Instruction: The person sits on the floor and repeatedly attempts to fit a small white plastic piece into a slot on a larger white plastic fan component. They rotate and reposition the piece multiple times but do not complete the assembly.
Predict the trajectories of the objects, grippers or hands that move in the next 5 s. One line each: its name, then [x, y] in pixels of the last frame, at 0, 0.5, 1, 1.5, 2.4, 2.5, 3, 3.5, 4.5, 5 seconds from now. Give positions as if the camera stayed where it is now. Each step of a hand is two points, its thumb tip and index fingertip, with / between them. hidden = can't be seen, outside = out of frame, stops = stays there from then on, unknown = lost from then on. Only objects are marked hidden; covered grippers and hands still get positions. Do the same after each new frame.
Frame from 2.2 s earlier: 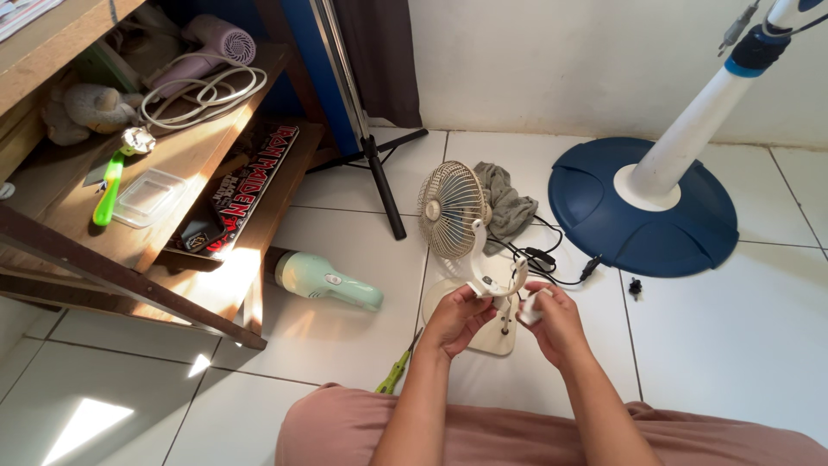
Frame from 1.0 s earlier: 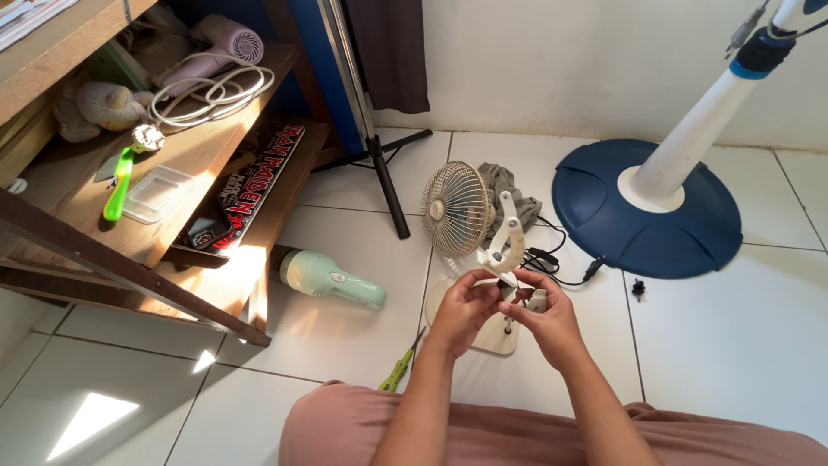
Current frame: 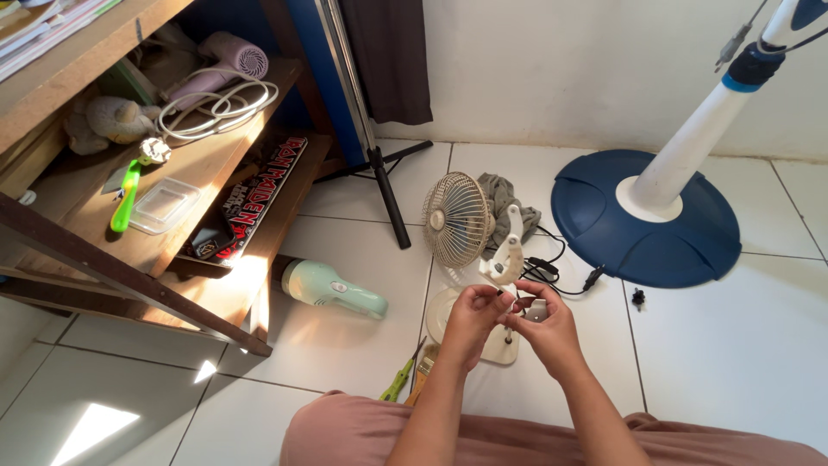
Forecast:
white U-shaped fan bracket: [506, 264] [487, 271] [483, 273] [471, 273] [473, 278] [473, 278] [471, 279] [470, 282] [474, 286] [476, 286]
small white plastic piece: [536, 309] [533, 310] [531, 312] [541, 311] [511, 301] stops
left hand: [505, 292]/[498, 288] [503, 292]/[500, 294] [500, 292]/[496, 284] [488, 289]/[486, 286] [496, 294]/[491, 292] [497, 294]/[492, 292] [495, 295]/[490, 292] [493, 295]/[490, 291] [498, 300]/[495, 293] [497, 301]/[495, 293]
right hand: [503, 317]/[514, 285] [497, 321]/[513, 286] [495, 320]/[510, 284] [542, 297]/[538, 288] [521, 301]/[514, 301] [521, 302]/[514, 303] [521, 302]/[515, 305] [524, 300]/[517, 303] [520, 301]/[524, 288] [521, 301]/[515, 301]

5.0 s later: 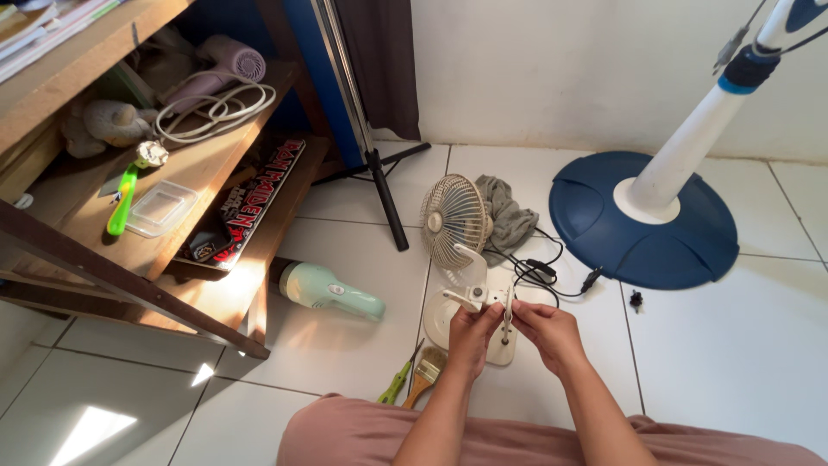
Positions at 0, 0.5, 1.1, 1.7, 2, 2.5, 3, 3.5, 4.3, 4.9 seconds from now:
right hand: [520, 305]/[513, 305] [515, 301]/[511, 307] [515, 304]/[511, 309] [513, 304]/[510, 307] [514, 302]/[509, 307] [515, 301]/[511, 312] [513, 302]/[510, 314] [522, 307]/[513, 313] [512, 310]/[509, 314] [501, 321]/[510, 310]

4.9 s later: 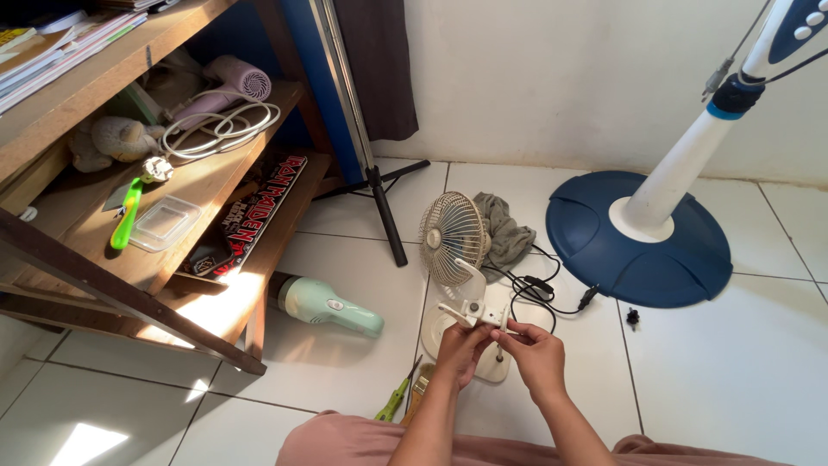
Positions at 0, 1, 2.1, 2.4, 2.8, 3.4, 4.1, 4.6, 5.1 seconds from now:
right hand: [496, 334]/[506, 323] [508, 311]/[504, 328] [507, 324]/[504, 325] stops

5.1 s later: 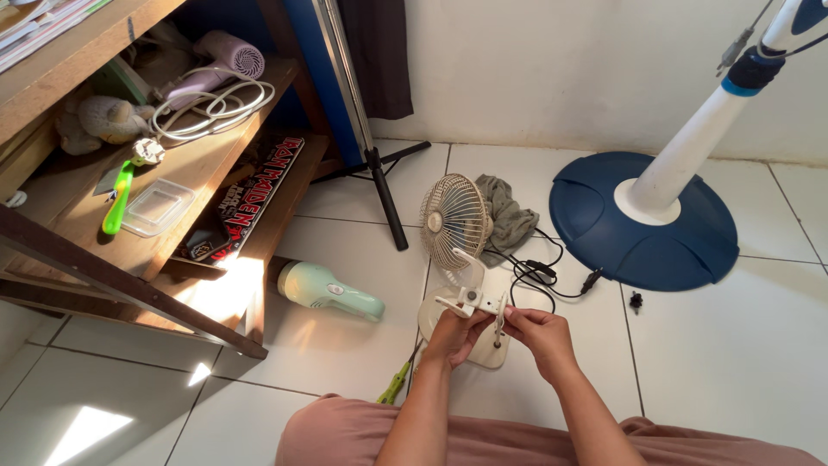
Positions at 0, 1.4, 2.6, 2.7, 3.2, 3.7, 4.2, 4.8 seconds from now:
white U-shaped fan bracket: [468, 295] [466, 294] [463, 292] [455, 280] [458, 273] [503, 304] [478, 315] [467, 310]
small white plastic piece: [502, 309] [499, 307] [500, 307] [508, 306] [521, 305] [508, 329] [508, 335] [506, 320]
left hand: [487, 307]/[491, 301] [487, 316]/[490, 303] [484, 312]/[488, 303] [476, 303]/[479, 297] [478, 301]/[479, 297] [497, 331]/[489, 312] [491, 334]/[485, 316] [489, 335]/[488, 319]
right hand: [511, 310]/[505, 313] [508, 309]/[504, 312] [511, 310]/[510, 305] [517, 308]/[516, 301] [528, 303]/[530, 299] [516, 322]/[506, 308] [519, 332]/[518, 304] [512, 333]/[511, 303]

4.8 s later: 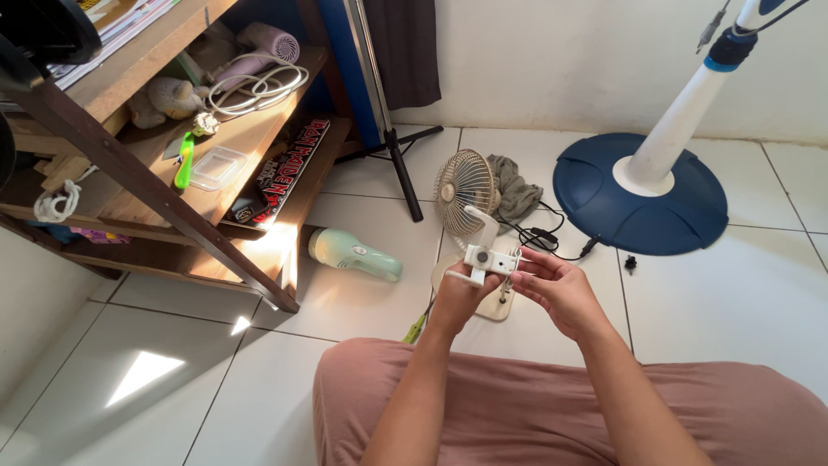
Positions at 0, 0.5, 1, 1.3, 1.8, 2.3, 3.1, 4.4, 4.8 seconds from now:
white U-shaped fan bracket: [480, 256] [485, 252] [504, 242] [511, 238] [510, 234] [494, 227] [476, 225] [472, 231] [467, 231]
small white plastic piece: [515, 265] [515, 265] [517, 273] [515, 275] [510, 274] [498, 268] [478, 269] stops
left hand: [500, 277]/[498, 264] [498, 275]/[496, 270] [505, 273]/[509, 262] [508, 266]/[500, 263] [500, 264]/[498, 267] [490, 260]/[491, 256] [466, 258]/[465, 262] [461, 262]/[464, 261] [472, 263]/[470, 265]
right hand: [520, 274]/[519, 252] [518, 275]/[521, 246] [526, 270]/[520, 251] [526, 267]/[521, 252] [524, 264]/[517, 252] [510, 257]/[504, 244] [489, 260]/[482, 248] stops

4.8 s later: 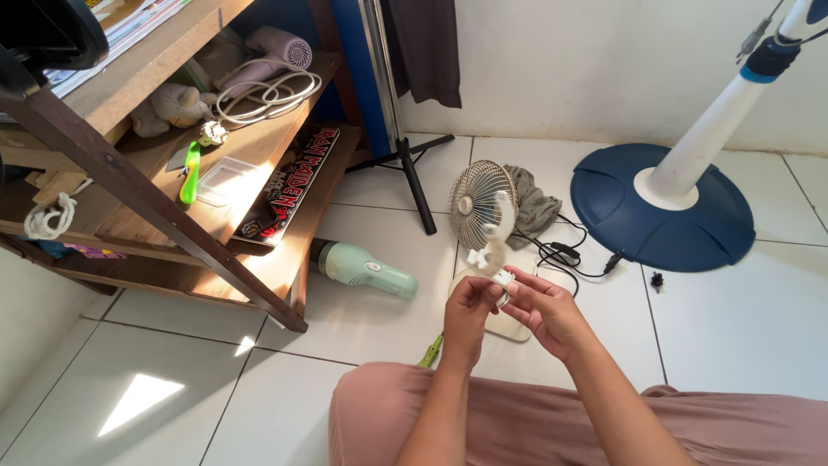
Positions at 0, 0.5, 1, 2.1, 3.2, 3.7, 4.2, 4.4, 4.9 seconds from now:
white U-shaped fan bracket: [492, 251] [470, 243] [475, 244] [486, 243] [486, 245] [485, 246] [490, 244] stops
small white plastic piece: [505, 293] [513, 308] [516, 316] stops
left hand: [498, 287]/[496, 288] [484, 281]/[482, 278] [485, 282]/[483, 282] [484, 284]/[488, 275] [489, 284]/[483, 287] [487, 281]/[476, 282] [491, 282]/[485, 275] [489, 284]/[482, 276] [489, 280]/[477, 275]
right hand: [515, 286]/[506, 270] [521, 287]/[513, 279] [496, 283]/[489, 275] [506, 275]/[500, 282] [508, 282]/[497, 277] stops

